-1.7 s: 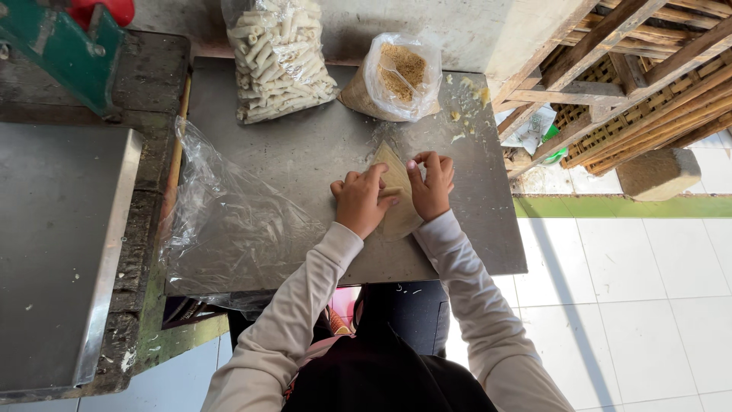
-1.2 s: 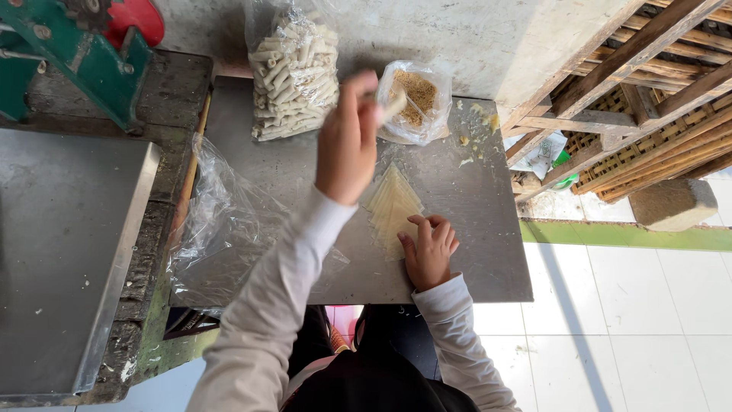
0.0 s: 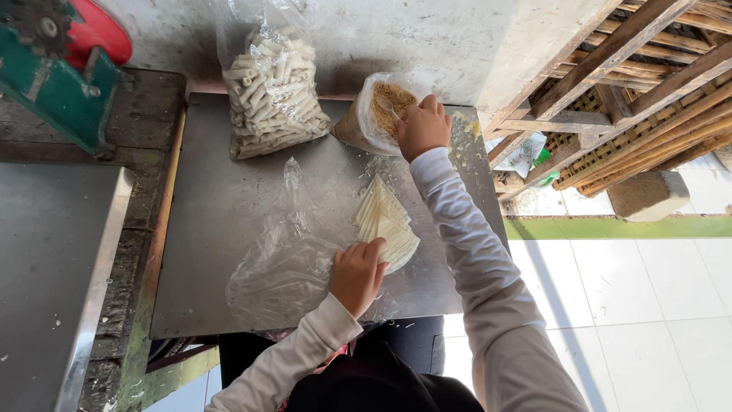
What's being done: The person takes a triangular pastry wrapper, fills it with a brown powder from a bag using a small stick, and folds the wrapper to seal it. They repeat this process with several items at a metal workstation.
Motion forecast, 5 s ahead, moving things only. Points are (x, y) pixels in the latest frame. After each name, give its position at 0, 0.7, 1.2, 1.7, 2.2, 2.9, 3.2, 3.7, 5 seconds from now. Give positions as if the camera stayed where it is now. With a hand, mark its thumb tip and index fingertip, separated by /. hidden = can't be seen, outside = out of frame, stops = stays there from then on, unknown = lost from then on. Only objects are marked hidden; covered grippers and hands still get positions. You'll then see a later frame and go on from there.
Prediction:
clear plastic sheet: (284, 261) (167, 84) (209, 98) (208, 121) stops
small clear plastic spoon: (396, 116) (402, 107) (402, 109) (403, 117) (406, 122) (407, 234) (404, 242) (413, 231) (398, 120)
left hand: (387, 265)/(381, 242) (144, 97)/(132, 73) (217, 91)/(214, 84) (196, 60)/(180, 47) (385, 275)/(374, 245) (380, 273)/(371, 249) (379, 270)/(374, 249) (380, 272)/(372, 247) (403, 268)/(398, 240)
right hand: (397, 125)/(406, 122) (418, 117)/(425, 116) (419, 115)/(423, 113) (415, 117)/(415, 113) (421, 120)/(418, 118) (431, 230)/(424, 227) (426, 237)/(419, 235) (442, 224)/(434, 223) (412, 245)/(417, 240)

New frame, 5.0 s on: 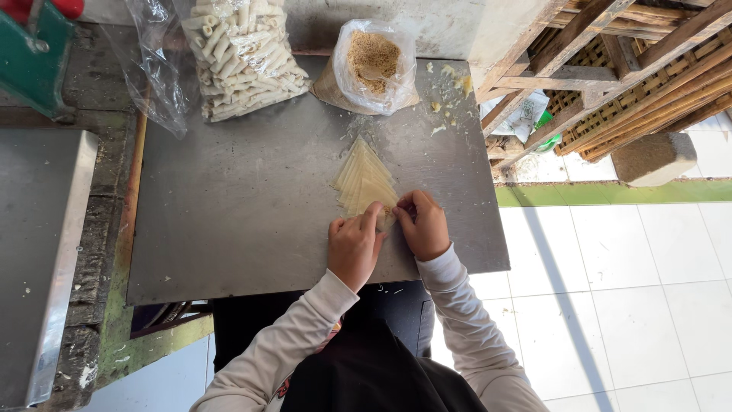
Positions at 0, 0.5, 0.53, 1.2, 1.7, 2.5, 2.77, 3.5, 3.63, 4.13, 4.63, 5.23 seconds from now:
triangular pastry wrapper: (377, 203) (374, 201) (374, 201) (370, 200) (370, 202) (374, 208) (373, 211) (369, 200) (370, 191) (338, 90) hidden hidden
left hand: (385, 233)/(379, 204) (382, 225)/(380, 205) (381, 225)/(380, 206) (370, 215)/(367, 196) (372, 214)/(364, 199) (371, 216)/(368, 204) (368, 215)/(363, 202) (363, 193)/(354, 166) (367, 192)/(358, 167) (323, 91)/(313, 68) (288, 36)/(274, 7) (357, 232)/(352, 206)
right hand: (395, 210)/(401, 205) (389, 219)/(384, 210) (388, 219)/(383, 210) (381, 213)/(382, 203) (380, 211)/(384, 204) (379, 216)/(381, 208) (379, 216)/(383, 211) (372, 192)/(385, 181) (371, 178)/(384, 173) (395, 192)/(400, 192) (397, 181)/(408, 173) (393, 70)/(385, 71)

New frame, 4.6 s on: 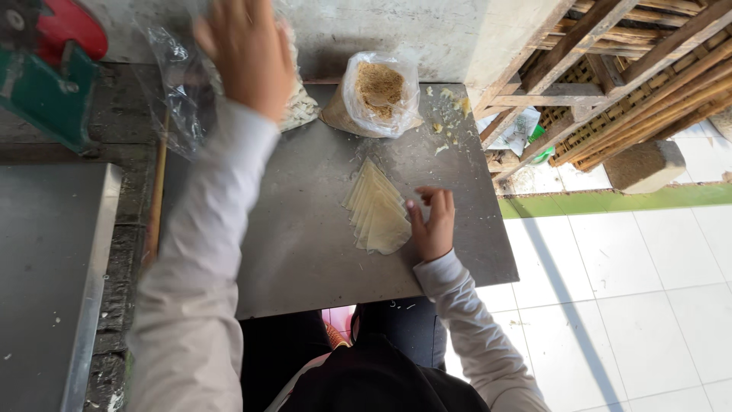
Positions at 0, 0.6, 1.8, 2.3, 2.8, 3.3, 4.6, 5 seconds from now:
small clear plastic spoon: (387, 105) (384, 96) (399, 224) (405, 221) (387, 90) stops
left hand: (308, 65)/(296, 39) (372, 245)/(367, 221) (372, 238)/(357, 209) (372, 237)/(358, 208) (381, 237)/(368, 207) (381, 235)/(371, 203) (381, 244)/(389, 219) (381, 230)/(380, 210)
right hand: (410, 195)/(420, 187) (401, 89)/(393, 90) (431, 209)/(419, 213) (441, 216)/(430, 215) (401, 98)/(425, 69) (410, 228)/(417, 225) (396, 239)/(388, 231) (392, 228)/(385, 224)

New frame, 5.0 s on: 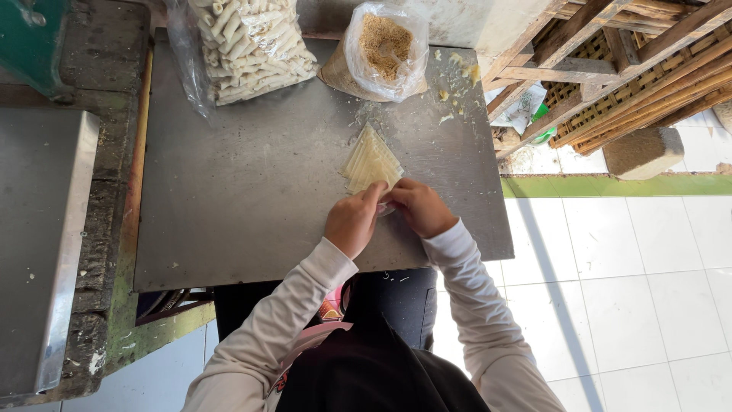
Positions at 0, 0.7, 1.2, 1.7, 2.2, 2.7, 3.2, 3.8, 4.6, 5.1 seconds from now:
small clear plastic spoon: (397, 54) (397, 54) (397, 54) (397, 54) (397, 54) hidden hidden (389, 58) (404, 48) (400, 174)
triangular pastry wrapper: (382, 189) (378, 187) (377, 184) (373, 175) (360, 159) (378, 80) outside hidden hidden hidden
left hand: (381, 205)/(381, 184) (375, 197)/(370, 179) (375, 187)/(369, 172) (371, 178)/(365, 162) (370, 206)/(349, 162) (366, 207)/(344, 168) (357, 200)/(346, 169) (356, 205)/(350, 174) (357, 205)/(345, 174) (352, 205)/(340, 172)
right hand: (392, 205)/(384, 200) (386, 194)/(388, 187) (382, 187)/(388, 179) (378, 178)/(381, 171) (363, 145)/(370, 135) (375, 69)/(370, 63) outside (396, 70)/(405, 61) (446, 53)/(432, 51) (439, 164)/(426, 166)

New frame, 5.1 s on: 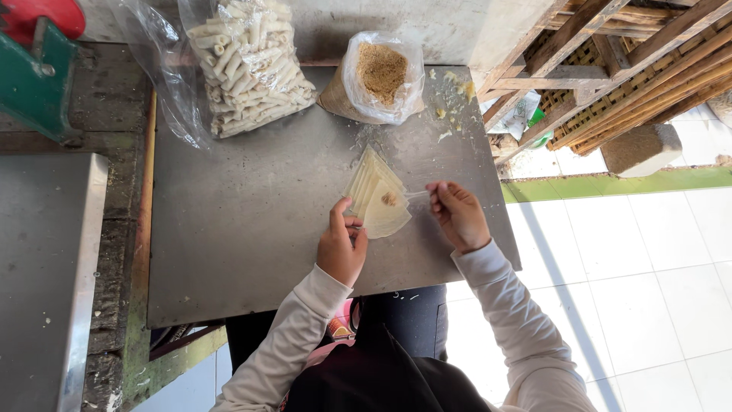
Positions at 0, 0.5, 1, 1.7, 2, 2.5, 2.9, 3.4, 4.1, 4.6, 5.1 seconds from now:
small clear plastic spoon: (406, 197) (404, 216) (399, 78) (391, 79) stops
left hand: (362, 231)/(348, 201) (364, 230)/(350, 200) (376, 224)/(362, 201) (380, 227)/(374, 197) (381, 227)/(374, 197) (380, 232)/(384, 210) (379, 222)/(381, 207) (377, 213)/(378, 198) (376, 212)/(381, 199) (377, 210)/(377, 193) (377, 208)/(375, 194)
right hand: (443, 184)/(431, 188) (430, 213)/(422, 214) (443, 91)/(430, 84) (405, 218)/(409, 212) (397, 219)/(401, 210) (394, 230)/(388, 217) (390, 225)/(388, 217) (389, 213)/(391, 205) (389, 213)/(390, 207) (388, 210)/(390, 202) (387, 207)/(388, 200)

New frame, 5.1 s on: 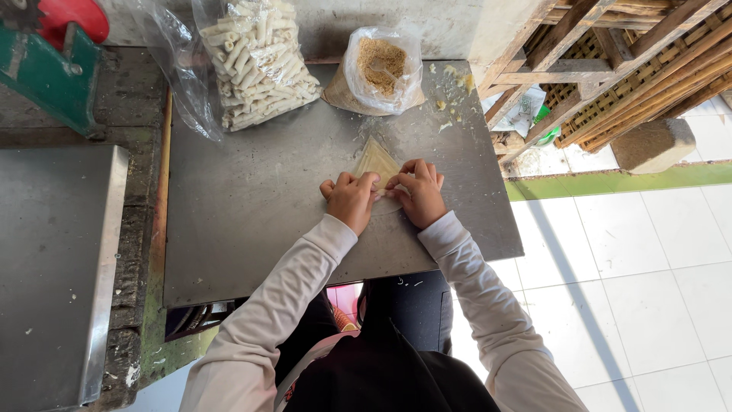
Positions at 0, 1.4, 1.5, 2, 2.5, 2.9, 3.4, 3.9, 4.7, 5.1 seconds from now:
small clear plastic spoon: (390, 72) (390, 72) (390, 72) (382, 66) (394, 71) (427, 99) (404, 184) (404, 190) (386, 72) (386, 72)
triangular pastry wrapper: (382, 190) outside outside outside outside hidden hidden hidden hidden hidden
left hand: (379, 197)/(377, 183) outside (334, 75)/(313, 47) (360, 205)/(354, 182) (357, 200)/(353, 181) (360, 203)/(354, 182) (359, 203)/(353, 180) (357, 203)/(353, 180) (374, 197)/(375, 177) (379, 208)/(382, 183)
right hand: (389, 196)/(390, 189) (414, 126)/(422, 123) (408, 117)/(424, 106) (389, 69)/(391, 62) (411, 78)/(413, 69) (441, 110)/(441, 102) (438, 187)/(435, 179) (436, 197)/(426, 189) (406, 182)/(414, 175) (397, 193)/(401, 189)

